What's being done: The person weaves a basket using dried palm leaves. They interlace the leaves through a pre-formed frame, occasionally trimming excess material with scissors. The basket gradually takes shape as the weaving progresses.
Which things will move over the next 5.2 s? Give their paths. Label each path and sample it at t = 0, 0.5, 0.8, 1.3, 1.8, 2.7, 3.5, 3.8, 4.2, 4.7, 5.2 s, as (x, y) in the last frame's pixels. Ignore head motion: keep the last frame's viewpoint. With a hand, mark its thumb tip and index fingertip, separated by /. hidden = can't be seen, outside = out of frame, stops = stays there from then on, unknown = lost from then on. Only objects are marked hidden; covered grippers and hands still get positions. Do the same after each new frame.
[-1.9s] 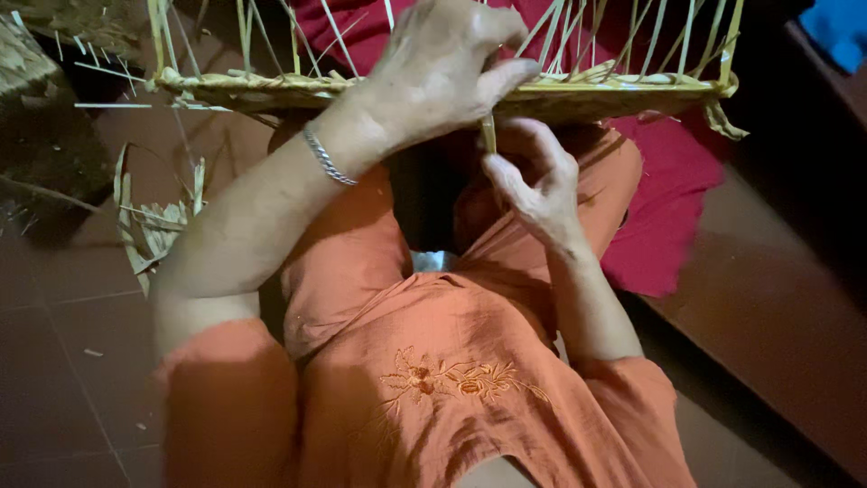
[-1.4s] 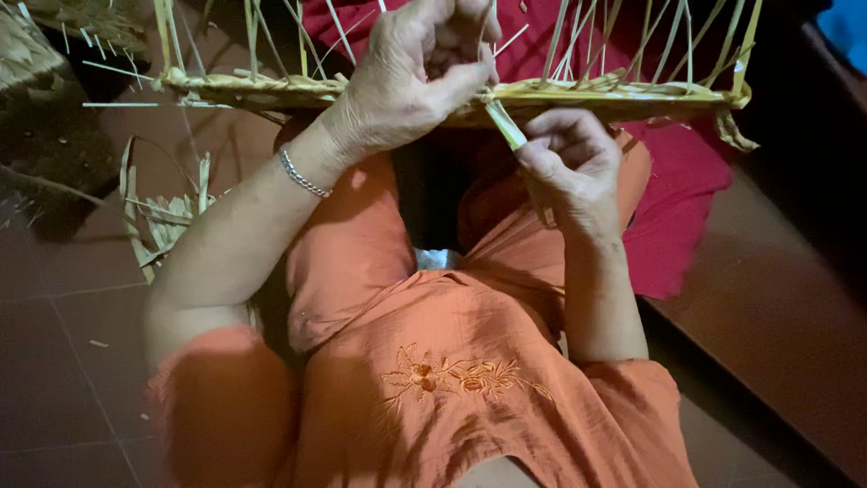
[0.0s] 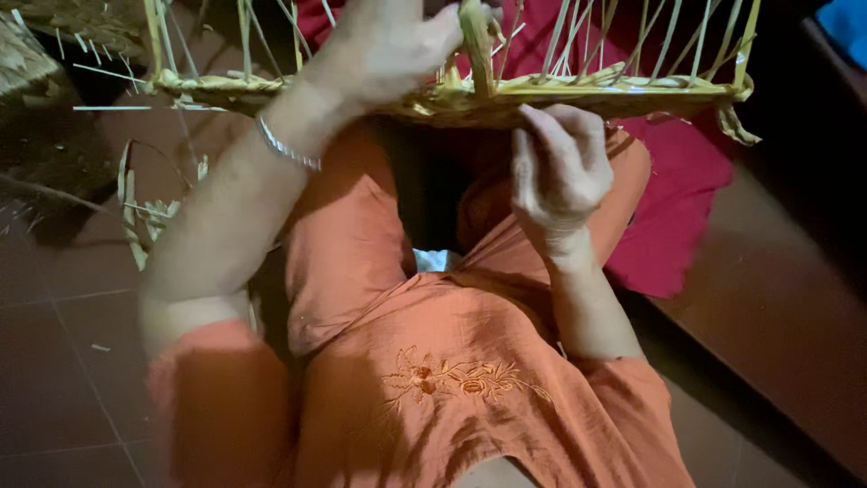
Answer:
woven basket with upright spokes: (450, 98) (457, 104) (457, 107) (464, 117) (468, 113) (478, 97) (496, 69) (499, 67) (514, 72) (505, 75) (501, 92)
short dried palm leaf strip: (474, 34) (509, 65) (520, 65) (525, 73) (525, 69) (554, 123) (565, 86) (578, 89) (602, 98) (574, 74) (563, 57)
left hand: (475, 14)/(488, 13) (511, 85)/(522, 74) (527, 90)/(537, 63) (514, 102)/(524, 78) (516, 98)/(545, 85) (529, 58)/(519, 58) outside outside/(545, 10) (564, 1)/outside (559, 63)/(568, 51) (562, 51)/(576, 51)
right hand: (524, 124)/(530, 103) (524, 137)/(530, 109) (531, 141)/(536, 111) (538, 148)/(544, 118) (531, 132)/(554, 115) (561, 150)/(599, 125) (566, 100)/(570, 113) (576, 115)/(586, 95) (599, 107)/(610, 62) (579, 80)/(569, 92) (565, 117)/(575, 87)

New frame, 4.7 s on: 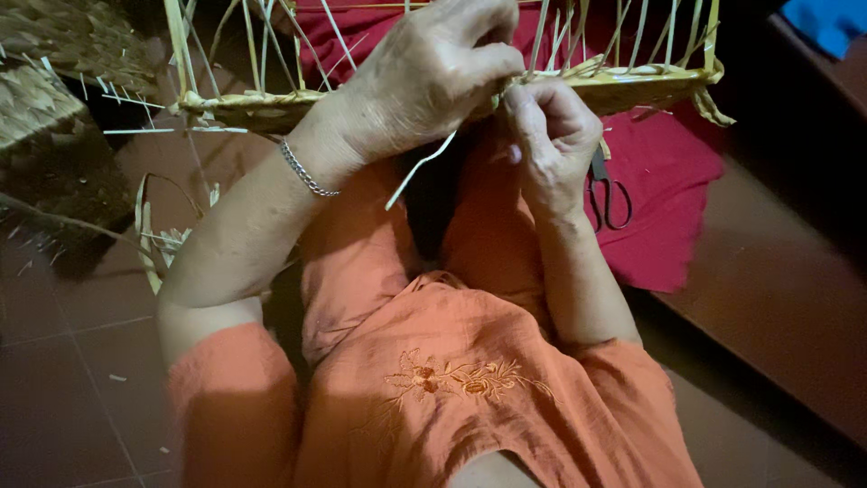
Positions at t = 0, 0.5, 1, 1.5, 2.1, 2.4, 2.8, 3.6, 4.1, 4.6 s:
woven basket with upright spokes: (447, 95) (450, 112) (450, 112) (448, 115) (447, 114) (448, 108) (452, 105) (452, 111) (443, 119) (430, 130)
short dried palm leaf strip: (512, 89) (505, 75) (524, 78) (507, 80) (535, 126) (546, 121) (555, 64) (521, 75) (511, 79) (501, 84)
left hand: (494, 80)/(498, 68) (503, 69)/(518, 68) (529, 101)/(516, 93) (513, 87)/(522, 88) (496, 128)/(505, 84) (507, 104)/(504, 90) (505, 76)/(530, 64) (532, 42)/(506, 48) unknown
right hand: (521, 95)/(513, 107) (517, 132)/(517, 101) (523, 136)/(521, 102) (511, 111)/(521, 110) (558, 139)/(569, 147) (578, 134)/(583, 141) (593, 80)/(589, 74) (554, 129)/(562, 107) (534, 135)/(541, 111) (519, 145)/(529, 121)

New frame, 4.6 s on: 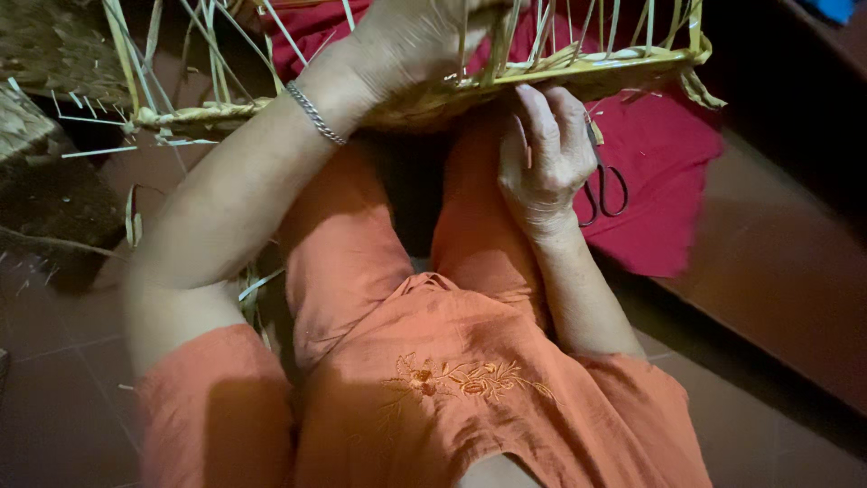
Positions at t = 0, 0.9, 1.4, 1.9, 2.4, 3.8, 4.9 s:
short dried palm leaf strip: (497, 47) (500, 72) (493, 78) (522, 108) (542, 98) (514, 56) (528, 72)
left hand: (506, 37)/(519, 10) (512, 74)/(501, 65) (479, 80)/(497, 66) (515, 57)/(494, 59) (498, 38)/(507, 51) (515, 51)/(529, 43) (509, 60)/(522, 52)
right hand: (519, 114)/(529, 86) (507, 116)/(522, 93) (500, 97)/(510, 100) (542, 123)/(551, 124) (572, 114)/(572, 115) (536, 110)/(534, 73) (537, 95)/(545, 96)

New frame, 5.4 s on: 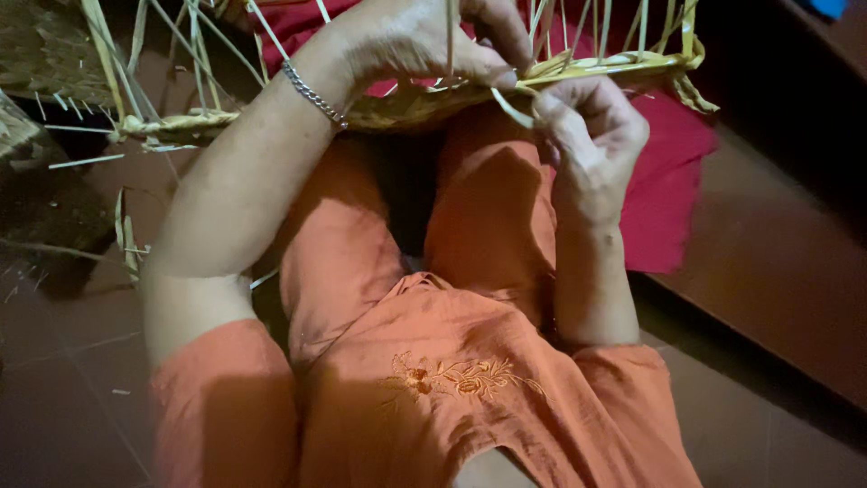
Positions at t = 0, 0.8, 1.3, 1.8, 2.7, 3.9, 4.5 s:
woven basket with upright spokes: (412, 106) (414, 104) (411, 106) (410, 106) (405, 97) (438, 56) (447, 32)
short dried palm leaf strip: (515, 111) (538, 36) (532, 53) (531, 49) (497, 133) hidden hidden
long dried palm leaf strip: hidden hidden hidden hidden hidden (720, 35) (817, 31)
left hand: (505, 89)/(525, 68) (532, 65)/(528, 58) (539, 77)/(553, 67) (544, 84)/(536, 62) (506, 83)/(506, 59) (519, 43)/(522, 26) (533, 28)/(534, 10)
right hand: (553, 101)/(555, 109) (545, 93)/(552, 100) (542, 88)/(550, 97) (537, 90)/(555, 87) (524, 91)/(535, 95) (763, 47)/(757, 15) (818, 23)/(839, 19)

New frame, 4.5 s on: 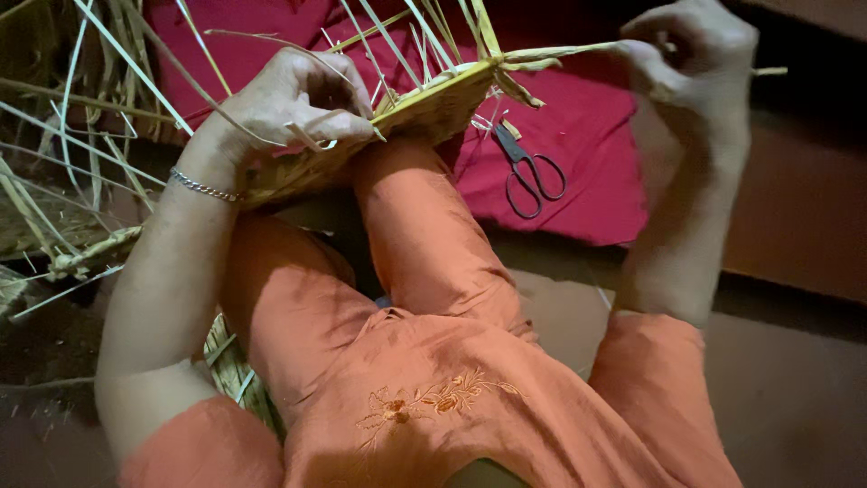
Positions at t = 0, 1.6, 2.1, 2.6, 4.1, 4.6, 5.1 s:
woven basket with upright spokes: (291, 165) (308, 154) (316, 149) (324, 144) (330, 150) stops
long dried palm leaf strip: (623, 47) (671, 49) (582, 20) outside (555, 19) (548, 6) (512, 144)
left hand: (365, 134)/(364, 118) outside unknown
right hand: (623, 39)/(636, 33) (649, 79)/(657, 43) (612, 18)/(610, 55) (651, 25)/(628, 16) (510, 77)/(525, 61) (526, 136)/(534, 138) (515, 192)/(521, 176)

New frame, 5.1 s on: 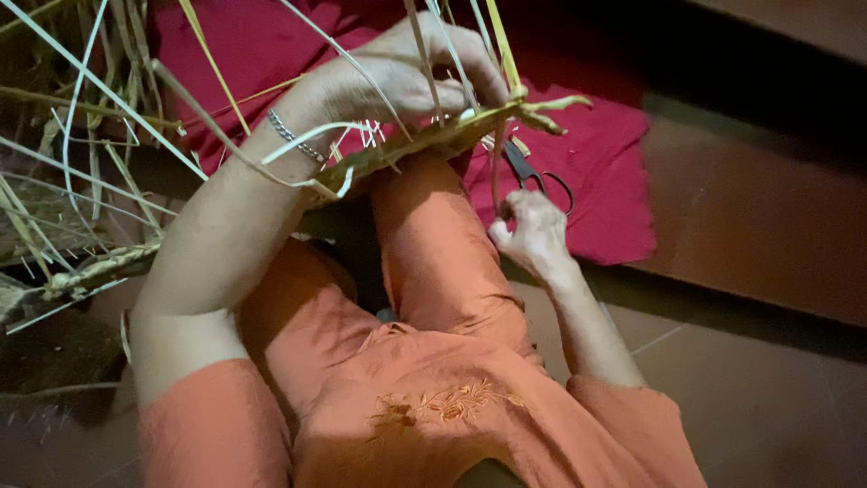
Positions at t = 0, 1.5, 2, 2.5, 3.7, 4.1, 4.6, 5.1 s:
long dried palm leaf strip: (497, 169) (562, 103) (519, 59) (482, 22) (495, 50) (500, 52) (501, 42) (504, 73)
left hand: (457, 107)/(501, 98) (507, 77)/(538, 60) unknown
right hand: (499, 218)/(506, 202) (551, 18)/(522, 29) (526, 118)/(545, 106) (503, 115)/(533, 108) (505, 125)/(518, 111) (503, 114)/(522, 108) (503, 117)/(515, 119) (512, 148)/(521, 150)

